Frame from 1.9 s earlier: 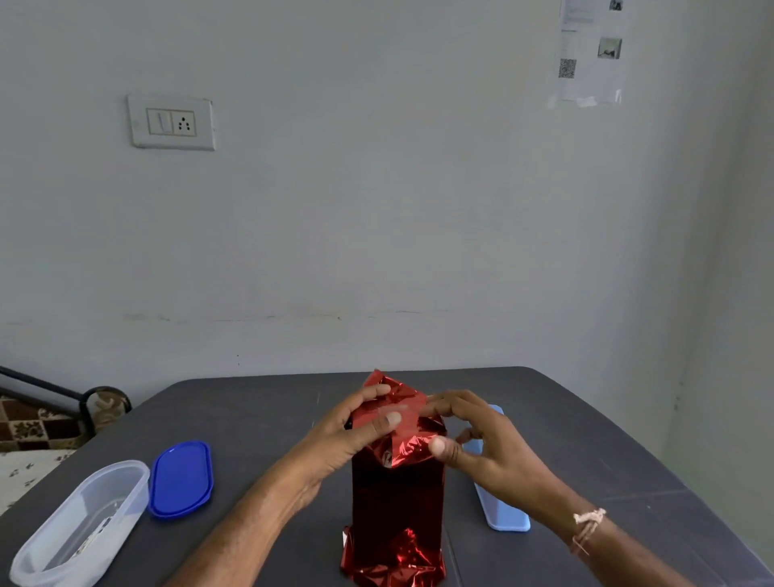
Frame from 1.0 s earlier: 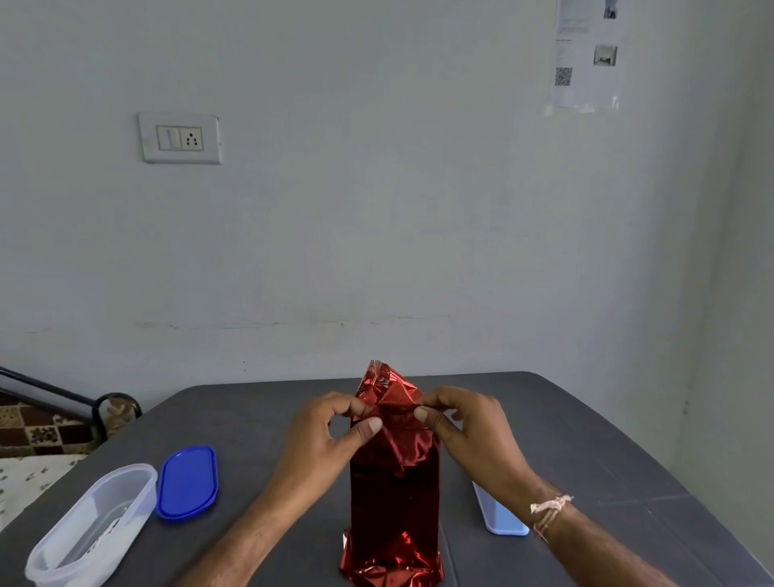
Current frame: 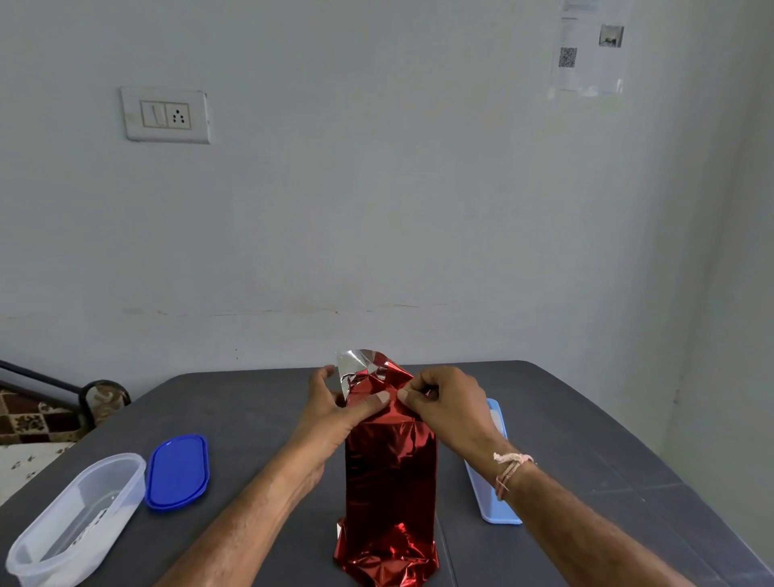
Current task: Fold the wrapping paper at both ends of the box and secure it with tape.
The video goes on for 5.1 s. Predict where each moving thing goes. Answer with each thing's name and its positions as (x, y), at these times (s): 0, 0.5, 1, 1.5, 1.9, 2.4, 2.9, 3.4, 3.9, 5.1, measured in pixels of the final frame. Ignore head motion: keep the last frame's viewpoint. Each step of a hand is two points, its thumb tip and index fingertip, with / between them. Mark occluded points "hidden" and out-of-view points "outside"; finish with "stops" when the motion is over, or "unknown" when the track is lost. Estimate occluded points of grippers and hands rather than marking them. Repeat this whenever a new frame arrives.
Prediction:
left hand: (391, 399)/(343, 367) (394, 395)/(379, 385) (390, 397)/(377, 395) (389, 390)/(373, 387) (386, 395)/(369, 397) stops
right hand: (401, 391)/(405, 398) (401, 393)/(408, 389) (407, 407)/(412, 399) (406, 402)/(408, 390) (415, 402)/(414, 391) (511, 429)/(521, 451) (498, 460)/(513, 463) (496, 450)/(505, 457) (499, 463)/(505, 474) (503, 511)/(505, 520)

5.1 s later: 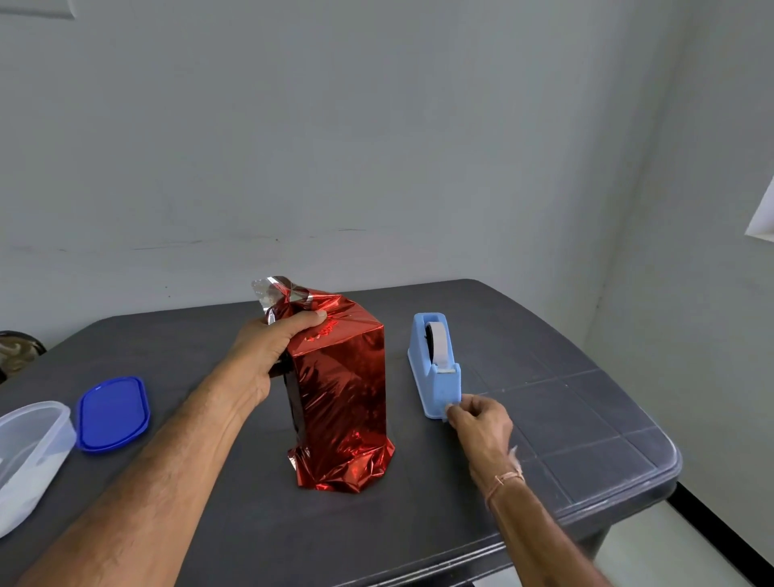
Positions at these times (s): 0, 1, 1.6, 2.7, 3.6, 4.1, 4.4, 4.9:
strip of clear tape: (447, 411) (338, 314) (340, 321) (334, 320) hidden hidden hidden hidden
left hand: (328, 312)/(315, 319) (325, 313)/(316, 318) (324, 316)/(319, 319) (322, 314)/(316, 319) (309, 314)/(299, 317) (307, 317)/(300, 322) stops
right hand: (449, 408)/(450, 416) (327, 301)/(351, 309) (327, 323)/(352, 317) (331, 313)/(356, 328) (332, 310)/(354, 310) (446, 330)/(454, 348) (438, 359)/(448, 366) (435, 358)/(444, 362)

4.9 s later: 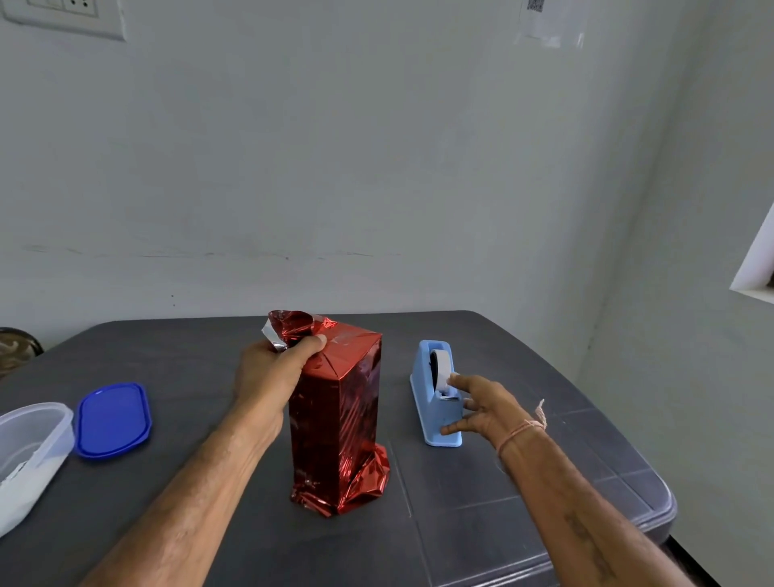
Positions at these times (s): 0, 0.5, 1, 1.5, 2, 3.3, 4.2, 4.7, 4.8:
strip of clear tape: hidden hidden hidden (450, 405) (449, 410) (317, 345) (325, 362) (332, 359) (332, 356)
right hand: (441, 386)/(447, 391) (442, 391)/(447, 398) (444, 401)/(451, 408) (448, 412)/(447, 426) (446, 413)/(446, 428) (313, 332)/(331, 346) (367, 331)/(376, 327) (337, 351)/(358, 340) (345, 342)/(353, 335)

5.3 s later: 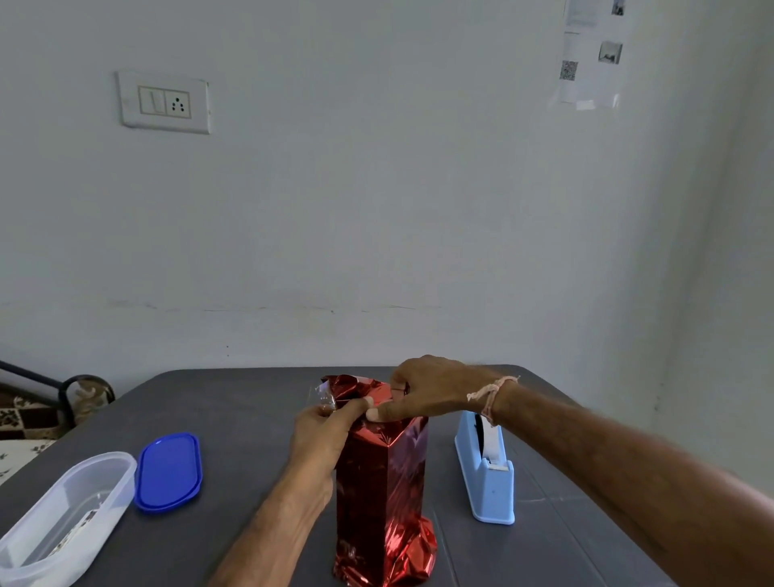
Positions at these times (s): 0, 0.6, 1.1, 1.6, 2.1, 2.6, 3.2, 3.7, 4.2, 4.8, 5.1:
box wrapped in red foil paper: (381, 484) (385, 469) (395, 474) (393, 464) stops
left hand: (370, 399)/(368, 412) (384, 405)/(370, 403) (392, 396)/(385, 398) (402, 429)/(385, 410) (400, 429)/(387, 411) (402, 417)/(389, 406) (394, 362)/(390, 357) (392, 377)/(390, 365) (384, 362)/(396, 361) (389, 349)/(396, 351) (388, 409)/(374, 390)
right hand: (367, 413)/(405, 404) (380, 416)/(393, 385) (408, 399)/(407, 399) (401, 366)/(387, 350) (406, 370)/(386, 365) (404, 345)/(399, 340) (405, 397)/(406, 382) (409, 399)/(408, 388) (408, 396)/(406, 390) (416, 383)/(409, 392) (401, 384)/(401, 386)

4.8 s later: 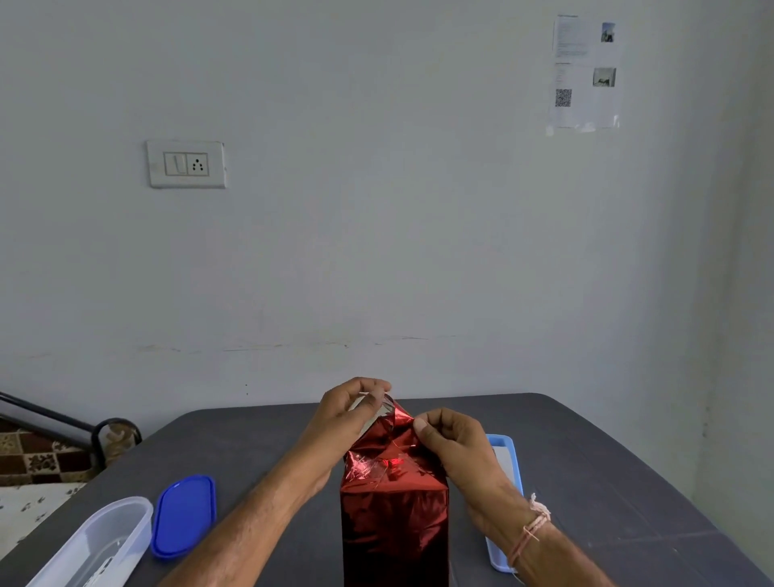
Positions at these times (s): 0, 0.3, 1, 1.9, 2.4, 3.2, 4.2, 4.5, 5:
box wrapped in red foil paper: (394, 506) (394, 510) (396, 507) (395, 510) (394, 511) (395, 527) (397, 563) (399, 556) (398, 565)
left hand: (385, 389)/(394, 390) (384, 452)/(375, 431) (358, 430)/(362, 438) (389, 438)/(388, 436) (386, 432)/(387, 438) (395, 445)/(388, 440) (391, 503)/(382, 457) (391, 492)/(391, 448) (389, 497)/(375, 460)
right hand: (415, 422)/(409, 432) (399, 424)/(400, 426) (392, 393)/(387, 395) (388, 402)/(386, 404) (393, 411)/(394, 408) (389, 417)/(391, 418) (395, 428)/(397, 430) (397, 431)/(398, 433) (397, 448)/(398, 450)

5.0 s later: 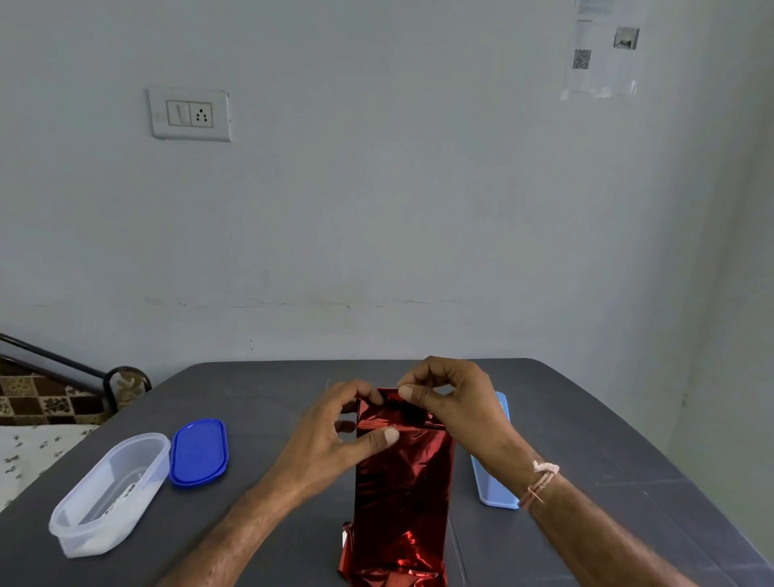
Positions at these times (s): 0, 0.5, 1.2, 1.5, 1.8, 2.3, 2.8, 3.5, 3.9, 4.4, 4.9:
box wrapped in red foil paper: (403, 487) (402, 496) (401, 497) (402, 485) (401, 465) (401, 462) (403, 458) (403, 456) stops
left hand: (396, 430)/(382, 400) (397, 439)/(380, 395) (396, 443)/(364, 398) (379, 420)/(371, 388) (383, 381)/(387, 392) (371, 365)/(387, 382) (391, 370)/(373, 347) (395, 374)/(395, 368) (389, 365)/(387, 366) (384, 360)/(384, 347) (395, 360)/(383, 342)
right hand: (403, 390)/(405, 391) (402, 417)/(407, 416) (401, 419)/(409, 424) (400, 383)/(403, 385) (403, 340)/(402, 343) (406, 383)/(387, 361) (408, 369)/(388, 357) (417, 369)/(411, 373) (414, 379)/(398, 370) (403, 379)/(399, 346) (409, 368)/(405, 349)

